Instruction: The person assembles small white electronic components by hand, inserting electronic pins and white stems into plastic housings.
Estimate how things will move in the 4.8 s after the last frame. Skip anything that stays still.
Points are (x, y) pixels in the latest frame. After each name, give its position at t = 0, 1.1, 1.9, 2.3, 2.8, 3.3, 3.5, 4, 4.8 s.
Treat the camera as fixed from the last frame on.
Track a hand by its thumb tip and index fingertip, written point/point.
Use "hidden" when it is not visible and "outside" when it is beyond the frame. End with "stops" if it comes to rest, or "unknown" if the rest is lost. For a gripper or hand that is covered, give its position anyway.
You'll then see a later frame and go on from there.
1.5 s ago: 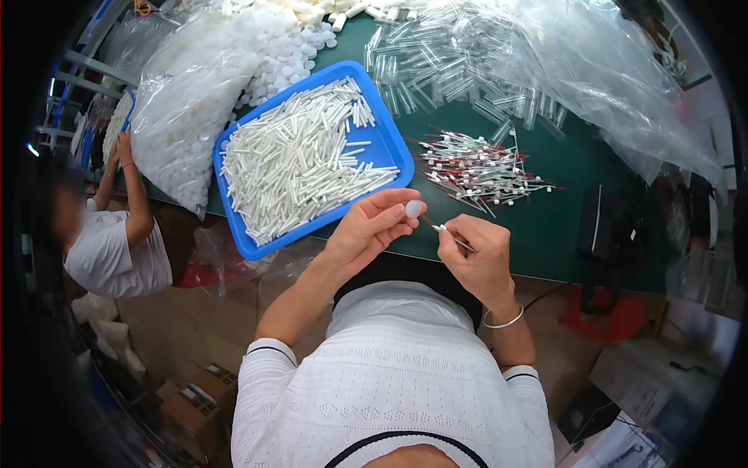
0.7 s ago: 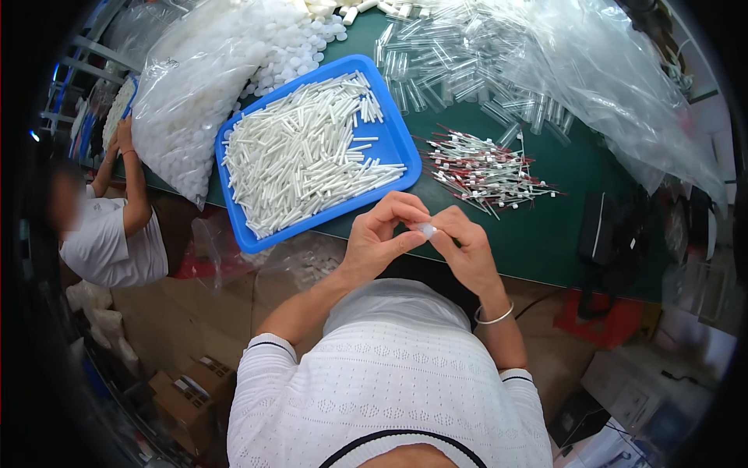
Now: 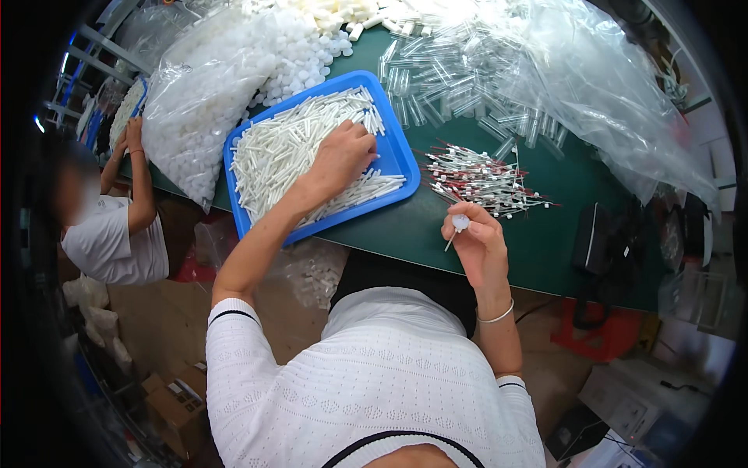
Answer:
translucent white end cap: (460, 222) (459, 201) (427, 200) (471, 187) (464, 184) (447, 213) (444, 214) (466, 227) (448, 242)
red-wired electronic pin: (453, 235) (446, 203) (421, 200) (463, 186) (454, 183) hidden hidden hidden hidden
thin white stem sleeve: hidden (414, 199) (412, 200) (449, 181) (442, 182) (428, 217) hidden hidden hidden
white foam cylinder: hidden hidden hidden hidden (421, 181) (420, 212) (421, 212) (445, 215) (438, 240)
left hand: (371, 156)/(370, 152) (409, 205)/(416, 196) (408, 205)/(413, 198) (359, 37)/(351, 36) (406, 178)/(404, 173) (402, 216)/(412, 204) (406, 220)/(413, 202) (424, 122)/(435, 116) (425, 250)/(439, 226)
right hand: (472, 228)/(452, 208) (466, 210)/(460, 184) (426, 214)/(427, 190) (469, 198)/(473, 177) (471, 187)/(460, 172) (453, 215)/(445, 202) (439, 225)/(442, 205) (448, 225)/(455, 209) (446, 250)/(448, 230)

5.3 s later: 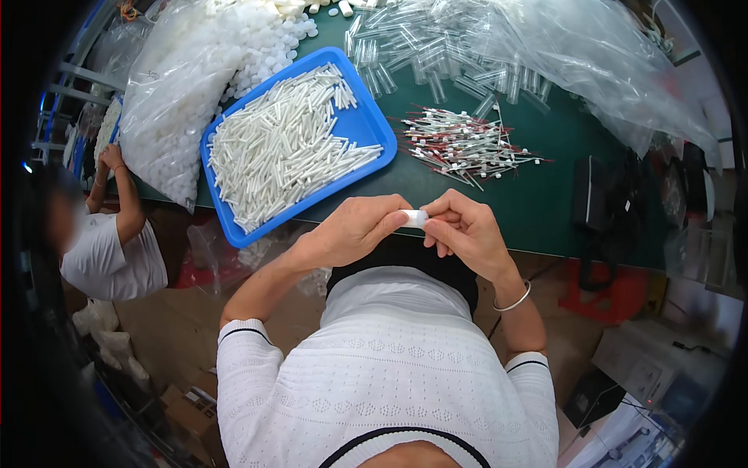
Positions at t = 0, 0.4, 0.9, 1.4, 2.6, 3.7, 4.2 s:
translucent white end cap: (422, 218) (411, 224) (414, 222) (409, 228) hidden hidden hidden
white foam cylinder: (410, 218) (393, 225) (398, 224) (401, 229) hidden hidden hidden
clear plastic tube: (406, 218) (390, 227) (396, 224) (399, 229) hidden hidden hidden
red-wired electronic pin: hidden hidden hidden hidden (479, 188) (446, 168) (441, 183)
left hand: (406, 219)/(409, 216) (400, 234)/(396, 225) (410, 232)/(405, 217) (404, 238)/(399, 222) (451, 198)/(458, 190) (319, 58)/(319, 56) (335, 52)/(330, 50)
right hand: (427, 224)/(426, 219) (416, 233)/(409, 220) (416, 229)/(411, 214) (414, 234)/(408, 219) (487, 196)/(493, 195) (438, 177)/(433, 174) (439, 186)/(429, 188)

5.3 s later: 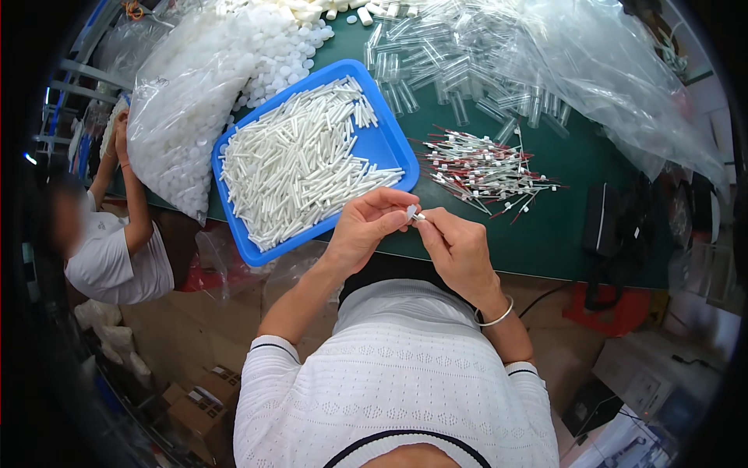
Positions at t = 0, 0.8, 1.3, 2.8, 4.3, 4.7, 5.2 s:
red-wired electronic pin: (421, 218) (425, 251) (444, 214) (415, 196) (461, 177) (478, 193) (446, 202)
translucent white end cap: (413, 211) (420, 238) (459, 212) (423, 194) (469, 178) (485, 190) (450, 198)
thin white stem sleeve: hidden hidden hidden (406, 197) (447, 173) (458, 194) (428, 207)
white foam cylinder: (365, 16) (365, 16) (365, 16) (365, 16) (366, 16) (362, 38) (420, 205)
left hand: (403, 216)/(412, 200) (400, 226)/(406, 209) (371, 152)/(377, 144) (395, 203)/(392, 196) (366, 14)/(356, 18) (361, 50)/(352, 54) (402, 214)/(408, 192)
right hand: (421, 224)/(424, 224) (427, 229)/(416, 224) (463, 218)/(456, 198) (419, 203)/(427, 194) (465, 186)/(466, 165) (486, 194)/(479, 178) (459, 199)/(446, 187)

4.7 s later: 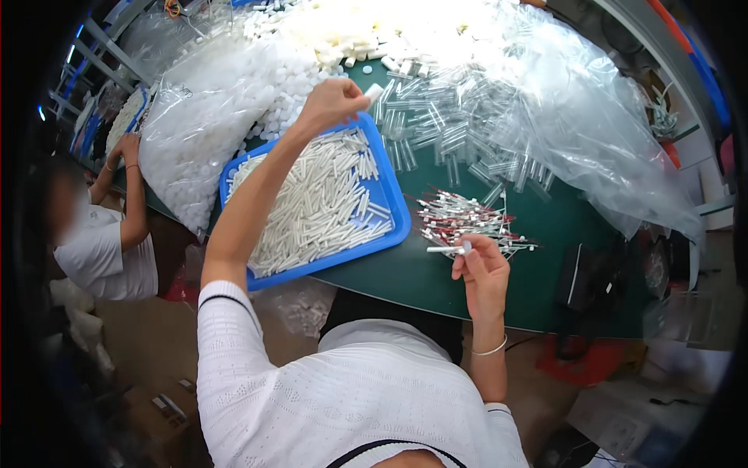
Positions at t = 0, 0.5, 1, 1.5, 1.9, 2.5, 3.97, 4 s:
red-wired electronic pin: (459, 249) (430, 255) hidden hidden hidden hidden hidden hidden
translucent white end cap: (466, 247) (434, 252) (423, 265) (471, 281) (471, 284) (422, 292) (414, 309) (414, 310)
thin white stem sleeve: (442, 249) (413, 259) hidden hidden hidden hidden hidden hidden
white foam cylinder: (372, 95) (406, 262) (407, 267) (459, 277) (455, 283) (418, 303) (407, 323) (407, 325)
clear plastic tube: hidden hidden hidden hidden (422, 264) (409, 291) (400, 310) (400, 311)
left hand: (369, 104)/(360, 106) (389, 263)/(397, 243) (391, 263)/(398, 247) (449, 178)/(461, 175) (428, 276)/(442, 261) (411, 292)/(417, 295) (407, 320)/(403, 307) (408, 321)/(403, 314)
right hand: (467, 250)/(462, 236) (442, 254)/(431, 242) (420, 274)/(424, 257) (455, 280)/(463, 265) (453, 283)/(458, 265) (424, 303)/(429, 292) (416, 316)/(415, 305) (417, 316)/(416, 304)

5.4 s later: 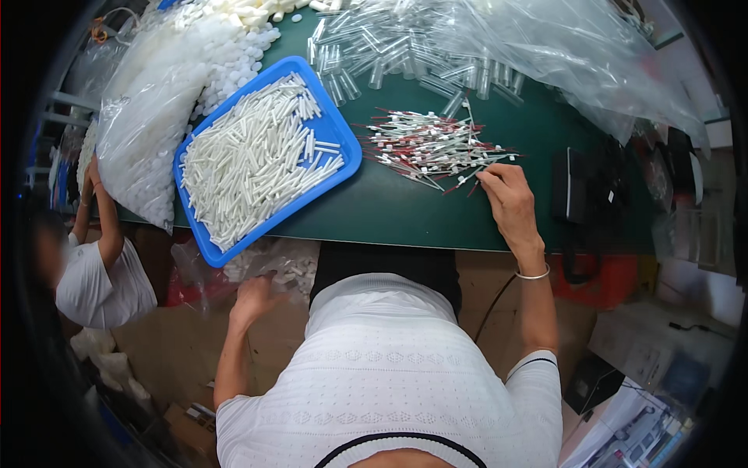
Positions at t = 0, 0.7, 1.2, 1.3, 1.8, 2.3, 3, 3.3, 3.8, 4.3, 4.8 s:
red-wired electronic pin: (478, 180) (444, 246) (443, 178) (400, 176) (384, 210) (377, 209) (370, 223) (367, 230) (400, 168) (371, 190) (384, 197)
translucent white end cap: (297, 18) (296, 17) (335, 70) (354, 137) (358, 187) (368, 204) (361, 210) (380, 213) (417, 167) (383, 190) (391, 197)
thin white stem sleeve: hidden hidden hidden hidden hidden hidden hidden hidden (360, 174) (369, 191) (370, 200)
left hand: (287, 290)/(278, 283) (292, 25)/(292, 25) (336, 66)/(348, 62) (351, 130)/(367, 126) (349, 188)/(368, 178) (359, 205)/(370, 190) (363, 221)/(366, 204) (325, 155)/(329, 148) (356, 182)/(360, 167) (358, 194)/(362, 185) (372, 198)/(380, 178)
right hand: (486, 185)/(482, 175) (452, 252)/(448, 242) (440, 187)/(435, 184) (403, 188)/(398, 185) (386, 214)/(389, 217) (384, 217)/(389, 218) (375, 217)/(370, 209) (388, 214)/(374, 201) (423, 177)/(417, 152) (385, 197)/(385, 190) (395, 204)/(388, 192)

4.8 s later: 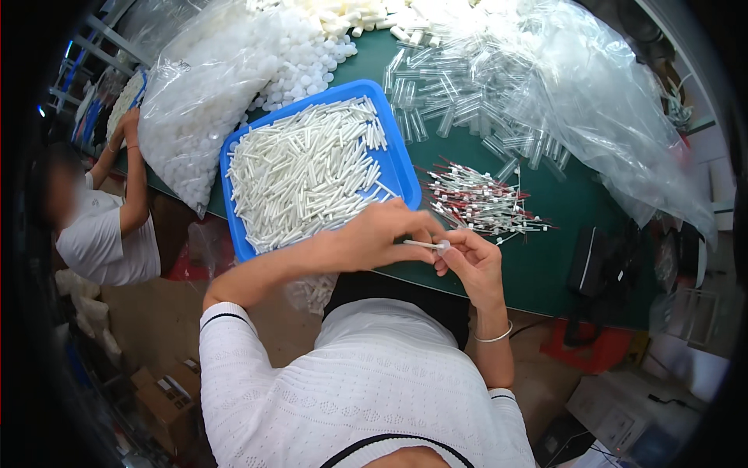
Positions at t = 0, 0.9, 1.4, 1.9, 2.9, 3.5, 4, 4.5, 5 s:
red-wired electronic pin: (438, 247) (459, 240) (447, 218) hidden hidden hidden hidden hidden hidden
translucent white end cap: (443, 247) (465, 241) (455, 221) (448, 243) (468, 254) (482, 259) (453, 262) (427, 281) (424, 284)
thin white stem sleeve: (421, 245) (444, 234) (431, 214) (427, 244) hidden hidden hidden hidden hidden
white foam cylinder: hidden hidden (417, 213) (421, 237) (448, 239) (458, 245) (429, 259) (420, 280) (411, 284)
clear plastic tube: hidden hidden hidden hidden hidden (429, 234) (421, 257) (418, 280) (409, 283)
left hand: (426, 244)/(437, 227) (383, 38)/(390, 37) (401, 220)/(411, 204) (401, 241)/(409, 235) (416, 137)/(421, 135) (441, 253)/(446, 234) (421, 270)/(426, 257) (419, 281)/(419, 280) (414, 296)/(410, 281)
right hand: (441, 252)/(437, 239) (462, 249)/(461, 229) (464, 222)/(450, 210) (455, 243)/(443, 233) (449, 252)/(459, 238) (458, 259)/(466, 240) (446, 278)/(456, 255) (430, 288)/(438, 284) (425, 293)/(427, 279)

